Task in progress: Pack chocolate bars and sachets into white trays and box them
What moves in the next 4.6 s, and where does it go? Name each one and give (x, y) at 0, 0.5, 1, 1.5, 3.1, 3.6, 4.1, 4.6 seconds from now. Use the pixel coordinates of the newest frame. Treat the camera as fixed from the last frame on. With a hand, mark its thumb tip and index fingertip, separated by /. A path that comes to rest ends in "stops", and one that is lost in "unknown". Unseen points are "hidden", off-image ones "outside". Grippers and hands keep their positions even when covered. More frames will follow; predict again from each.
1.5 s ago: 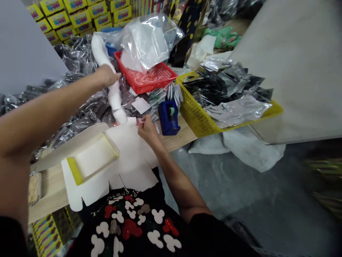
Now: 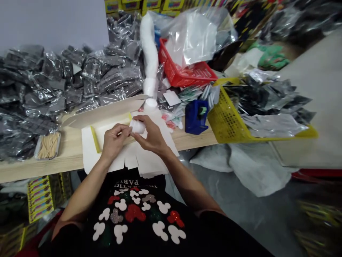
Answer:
long plastic sleeve of white cups: (151, 57) (151, 57) (151, 57) (151, 57) (152, 50) stops
yellow printed cardboard box: (111, 130) (111, 130) (111, 130) (111, 130) (111, 130) (111, 130) (116, 131) (116, 135)
small white plastic cup: (138, 126) hidden hidden hidden hidden hidden hidden (126, 133)
short stack of white plastic cups: hidden (98, 135) (141, 128) (158, 121) (160, 120) (149, 118) (157, 107) (157, 107)
left hand: (131, 128)/(131, 132) (92, 134)/(90, 134) (134, 132)/(128, 129) (154, 114)/(152, 98) (151, 99)/(148, 91) (155, 118)/(160, 109) (140, 145)/(149, 139) (109, 157)/(111, 153)
right hand: (132, 134)/(133, 121) (120, 138)/(121, 133) (137, 133)/(136, 122) (155, 107)/(154, 94) (166, 119)/(162, 115) (151, 127)/(150, 115) (161, 100)/(162, 94) (174, 99)/(186, 111)

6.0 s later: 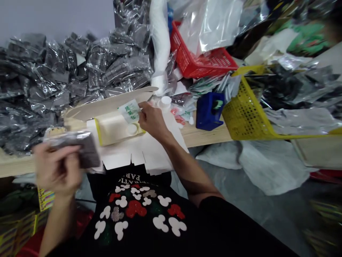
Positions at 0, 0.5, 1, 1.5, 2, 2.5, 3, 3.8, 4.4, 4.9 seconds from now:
yellow printed cardboard box: (119, 127) (119, 127) (121, 120) (121, 121) (115, 121) (122, 121) (121, 123) stops
small red and clear sachet: hidden hidden (176, 108) (174, 106) (126, 116) hidden hidden (124, 128) stops
silver foil sachet: hidden hidden hidden hidden hidden hidden (276, 107) (320, 85) (141, 126) (129, 120)
right hand: (140, 114)/(135, 110) (137, 125)/(131, 124) (183, 116)/(180, 111) (178, 113)/(173, 106) (134, 121)/(128, 116) (264, 111)/(264, 108) (271, 114)/(266, 104) (318, 83)/(331, 78) (139, 120)/(141, 118) (136, 113)/(135, 110)

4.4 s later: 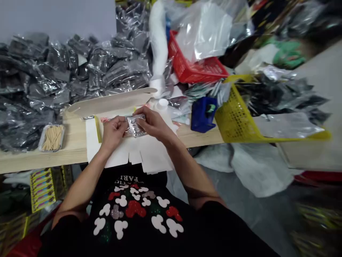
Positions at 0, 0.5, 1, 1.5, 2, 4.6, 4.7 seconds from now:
yellow printed cardboard box: (120, 126) (120, 126) (116, 127) (117, 130) (110, 121) (120, 137) (120, 137)
silver foil sachet: (136, 126) (125, 120) (123, 123) hidden hidden hidden hidden
left hand: (133, 122)/(129, 121) (82, 123)/(73, 121) (90, 112)/(91, 109) (108, 152)/(103, 128) (97, 121)/(95, 124) (107, 157)/(104, 134) (109, 155)/(104, 134)
right hand: (134, 120)/(136, 117) (132, 114)/(130, 111) (134, 101)/(134, 102) (134, 141)/(130, 121) (139, 105)/(136, 106) (134, 143)/(128, 122) (133, 144)/(128, 123)

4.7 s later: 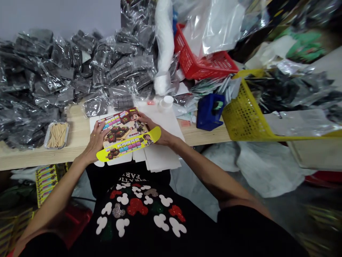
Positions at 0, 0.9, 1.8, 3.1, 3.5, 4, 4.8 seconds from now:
yellow printed cardboard box: (127, 134) (117, 117) (115, 120) (129, 112) (127, 112) (127, 116) (128, 116)
left hand: (115, 152)/(110, 131) (107, 121)/(101, 115) (92, 117)/(98, 119) (132, 118)/(135, 111) (131, 118)/(136, 111) (133, 122)/(137, 117) (133, 122)/(136, 116)
right hand: (140, 142)/(135, 120) (145, 109)/(141, 109) (141, 117)/(128, 108) (215, 113)/(220, 118) (209, 122)/(213, 126) (147, 124)/(139, 115) (145, 120)/(145, 105)

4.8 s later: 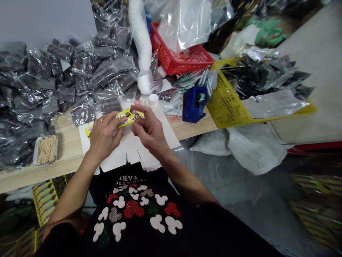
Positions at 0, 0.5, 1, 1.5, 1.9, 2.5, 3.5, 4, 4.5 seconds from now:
yellow printed cardboard box: (114, 122) (113, 123) (116, 120) (112, 120) (112, 122) (116, 126) (122, 128) outside hidden
left hand: (121, 127)/(124, 120) (122, 128)/(127, 121) (128, 118)/(125, 118) (126, 120)/(125, 115) (125, 121)/(128, 115) (103, 141)/(104, 133) (110, 139)/(111, 134) outside (75, 150)/(71, 148)
right hand: (131, 124)/(129, 110) (130, 126)/(129, 112) (128, 129)/(133, 109) (202, 107)/(201, 108) (197, 111)/(200, 114) (113, 141)/(109, 122) (123, 149)/(132, 128) (141, 140)/(139, 135) (138, 139)/(130, 133)

